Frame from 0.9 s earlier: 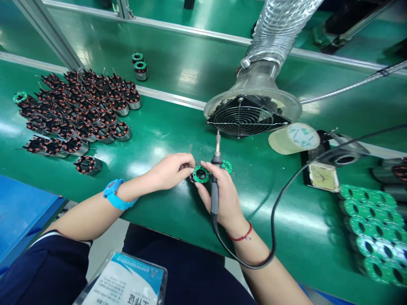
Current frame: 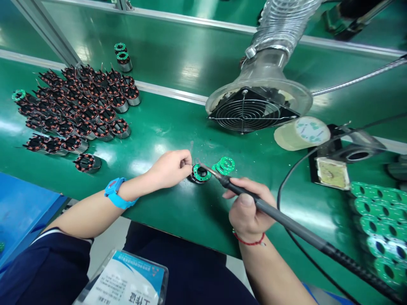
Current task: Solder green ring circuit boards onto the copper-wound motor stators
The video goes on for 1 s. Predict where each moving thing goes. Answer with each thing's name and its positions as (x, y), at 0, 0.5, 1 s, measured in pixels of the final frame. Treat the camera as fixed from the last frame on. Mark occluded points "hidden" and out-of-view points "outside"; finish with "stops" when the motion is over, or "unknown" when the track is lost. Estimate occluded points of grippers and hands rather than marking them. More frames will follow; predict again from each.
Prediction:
soldering iron: (253, 200) (236, 187) (223, 176)
thin solder wire: (191, 164) (192, 160) (190, 152)

